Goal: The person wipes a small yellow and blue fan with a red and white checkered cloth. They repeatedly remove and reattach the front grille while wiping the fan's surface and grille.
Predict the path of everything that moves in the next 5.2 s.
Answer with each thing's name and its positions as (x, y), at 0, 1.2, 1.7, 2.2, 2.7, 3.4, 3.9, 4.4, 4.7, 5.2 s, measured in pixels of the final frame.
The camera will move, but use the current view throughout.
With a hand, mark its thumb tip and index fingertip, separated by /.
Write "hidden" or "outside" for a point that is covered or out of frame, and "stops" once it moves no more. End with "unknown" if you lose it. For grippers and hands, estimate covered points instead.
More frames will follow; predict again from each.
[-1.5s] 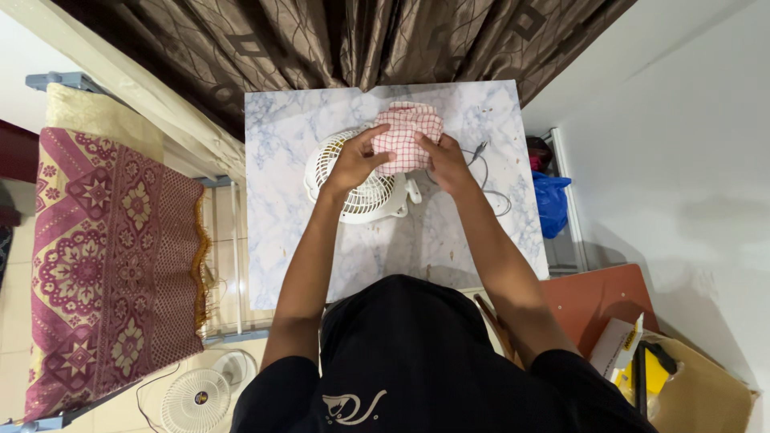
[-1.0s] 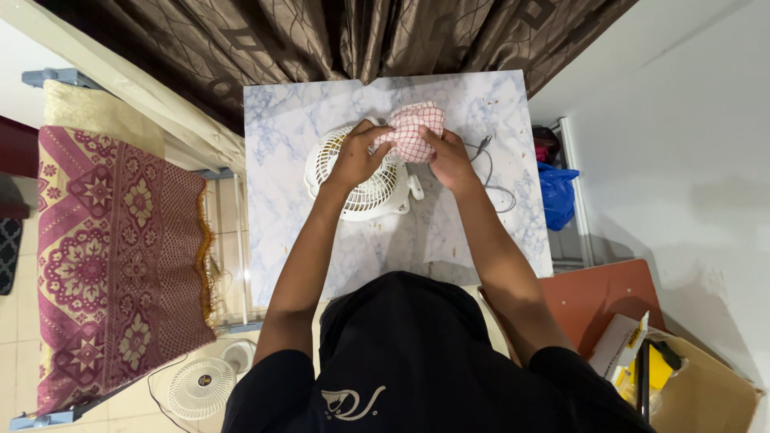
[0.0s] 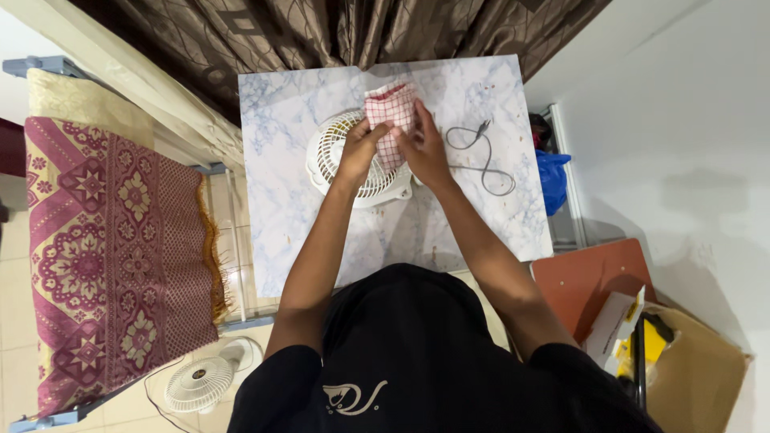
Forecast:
red and white checkered cloth: (391, 117) (378, 121) (371, 118) (429, 136) (417, 166) (422, 150) (418, 175) (404, 168) (450, 136) (435, 144)
small white and yellow fan: (357, 159) (357, 159) (365, 155) (390, 155) (397, 153) (397, 151) (400, 149) stops
left hand: (386, 127)/(392, 120) (359, 127)/(353, 121) (352, 138)/(337, 117) (378, 151)/(359, 131) (382, 144)/(363, 129) (377, 147)/(372, 125) (375, 145)/(367, 125) (383, 147)/(366, 126) (390, 146)/(370, 129) (402, 154)/(374, 133)
right hand: (397, 133)/(416, 102) (388, 138)/(383, 127) (382, 131)/(386, 115) (437, 157)/(437, 145) (430, 181)/(430, 165) (435, 167)/(428, 147) (427, 190)/(432, 168) (417, 188)/(417, 163) (457, 154)/(464, 131) (447, 160)/(445, 137)

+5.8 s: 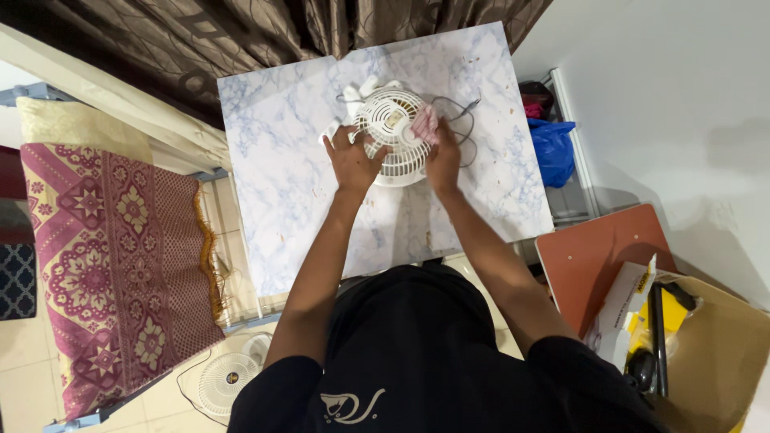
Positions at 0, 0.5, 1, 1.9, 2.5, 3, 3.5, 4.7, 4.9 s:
red and white checkered cloth: (425, 124) (427, 137) (426, 132) (364, 126) (352, 120) (427, 93) (436, 157) (401, 178) (428, 181)
left hand: (387, 153)/(365, 136) (398, 170)/(372, 120) (381, 174)/(376, 122) (385, 178)/(358, 129) (385, 176)/(352, 128) (386, 179)/(347, 130) (381, 174)/(353, 130) (373, 169)/(362, 142) (373, 170)/(362, 143)
right hand: (436, 145)/(435, 117) (436, 151)/(437, 128) (436, 148)/(437, 123) (379, 129)/(364, 112) (361, 118)/(349, 116) (436, 103)/(433, 90) (438, 175)/(447, 158) (391, 193)/(404, 179) (422, 195)/(437, 183)

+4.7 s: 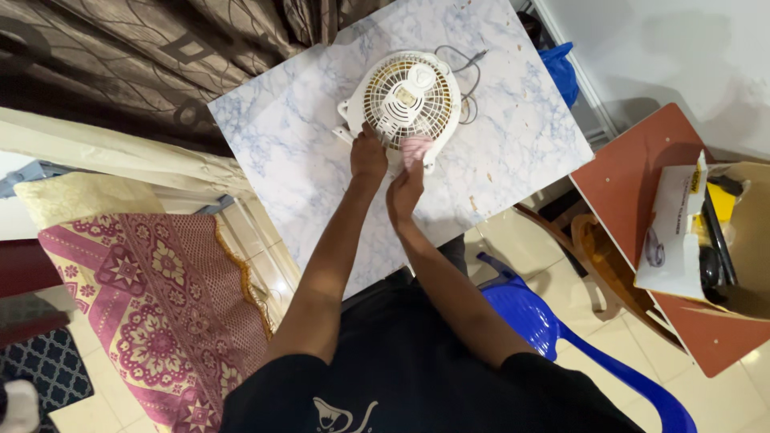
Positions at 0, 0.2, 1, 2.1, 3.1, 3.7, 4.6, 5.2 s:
red and white checkered cloth: (415, 149) (443, 144) (425, 140) (415, 103) (363, 108) (390, 44) (421, 106) (451, 126)
left hand: (383, 149)/(364, 125) (384, 150)/(365, 126) (381, 156)/(365, 124) (380, 154)/(361, 120) (371, 145)/(364, 131) (364, 153)/(355, 145) (378, 149)/(370, 136) (381, 146)/(373, 131)
right hand: (409, 167)/(418, 149) (440, 160)/(452, 144) (413, 161)/(431, 143) (431, 130)/(423, 95) (364, 121)/(352, 115) (403, 51)/(389, 45) (441, 122)/(426, 97) (440, 146)/(447, 131)

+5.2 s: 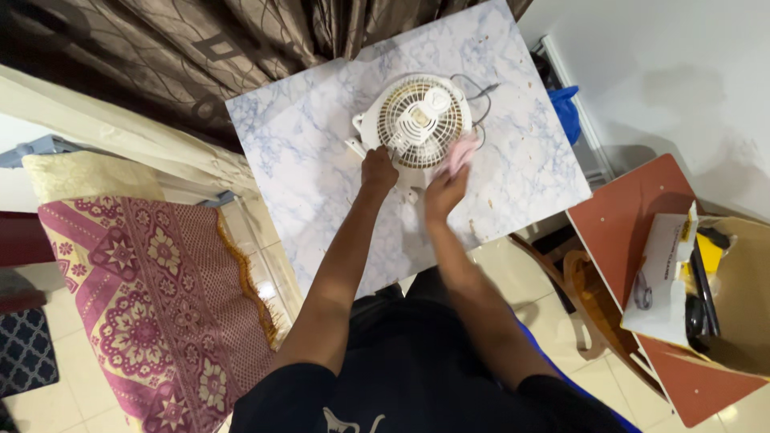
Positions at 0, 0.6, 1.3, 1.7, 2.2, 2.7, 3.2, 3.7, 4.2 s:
red and white checkered cloth: (462, 154) (443, 142) (415, 138) (380, 126) (368, 102) (393, 73) (366, 126) (423, 72) (461, 95)
right hand: (449, 171)/(458, 158) (447, 170)/(458, 140) (429, 156)/(418, 131) (383, 138)/(371, 129) (378, 104)/(367, 94) (405, 75)/(394, 70) (362, 126)/(361, 124) (427, 75)/(426, 68) (471, 114)/(466, 94)

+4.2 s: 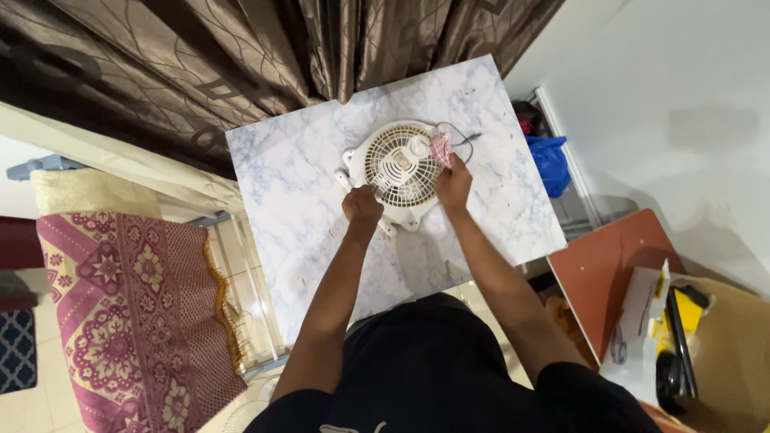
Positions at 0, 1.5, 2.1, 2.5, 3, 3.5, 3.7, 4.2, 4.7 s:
red and white checkered cloth: (442, 149) (365, 148) (436, 160) (409, 177) (372, 157) (408, 121) (441, 133) (415, 184) (390, 136)
right hand: (450, 167)/(446, 149) (389, 143)/(363, 146) (444, 182)/(446, 160) (417, 195)/(402, 173) (367, 178)/(359, 173) (420, 126)/(411, 115) (450, 144)/(448, 127) (422, 203)/(415, 184) (408, 144)/(390, 128)

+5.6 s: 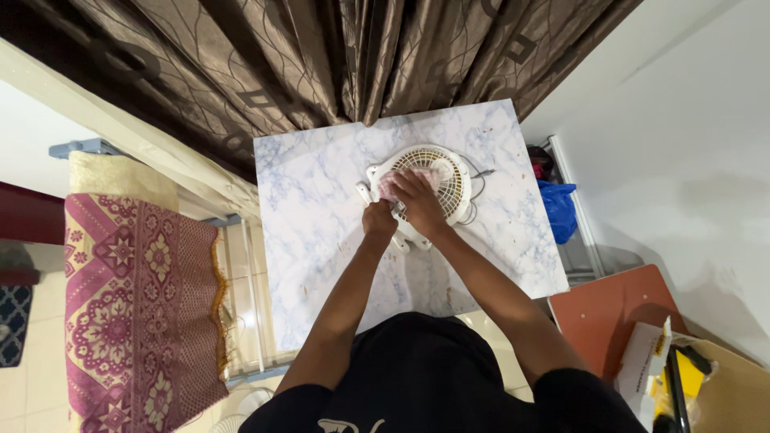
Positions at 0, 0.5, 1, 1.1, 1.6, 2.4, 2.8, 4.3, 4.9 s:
red and white checkered cloth: (403, 183) (429, 209) (471, 212) (475, 210) (473, 203) (464, 166) (455, 180) (431, 190) (415, 166)
small white and yellow fan: (422, 189) (421, 188) (423, 188) (424, 189) (429, 192) (418, 188) (409, 202) (396, 202) (394, 200)
left hand: (388, 217)/(386, 210) (389, 216)/(385, 207) (409, 220)/(395, 201) (414, 214)/(401, 195) (439, 142)/(414, 142) (390, 184)/(379, 168) (408, 195)/(389, 164) (385, 160)/(380, 165) (398, 162)/(361, 153)
right hand: (410, 200)/(393, 185) (438, 224)/(426, 205) (471, 226)/(477, 213) (475, 224)/(483, 211) (470, 201)/(464, 193) (466, 177)/(466, 169) (454, 195)/(458, 187) (428, 199)/(433, 186) (419, 181)/(416, 178)

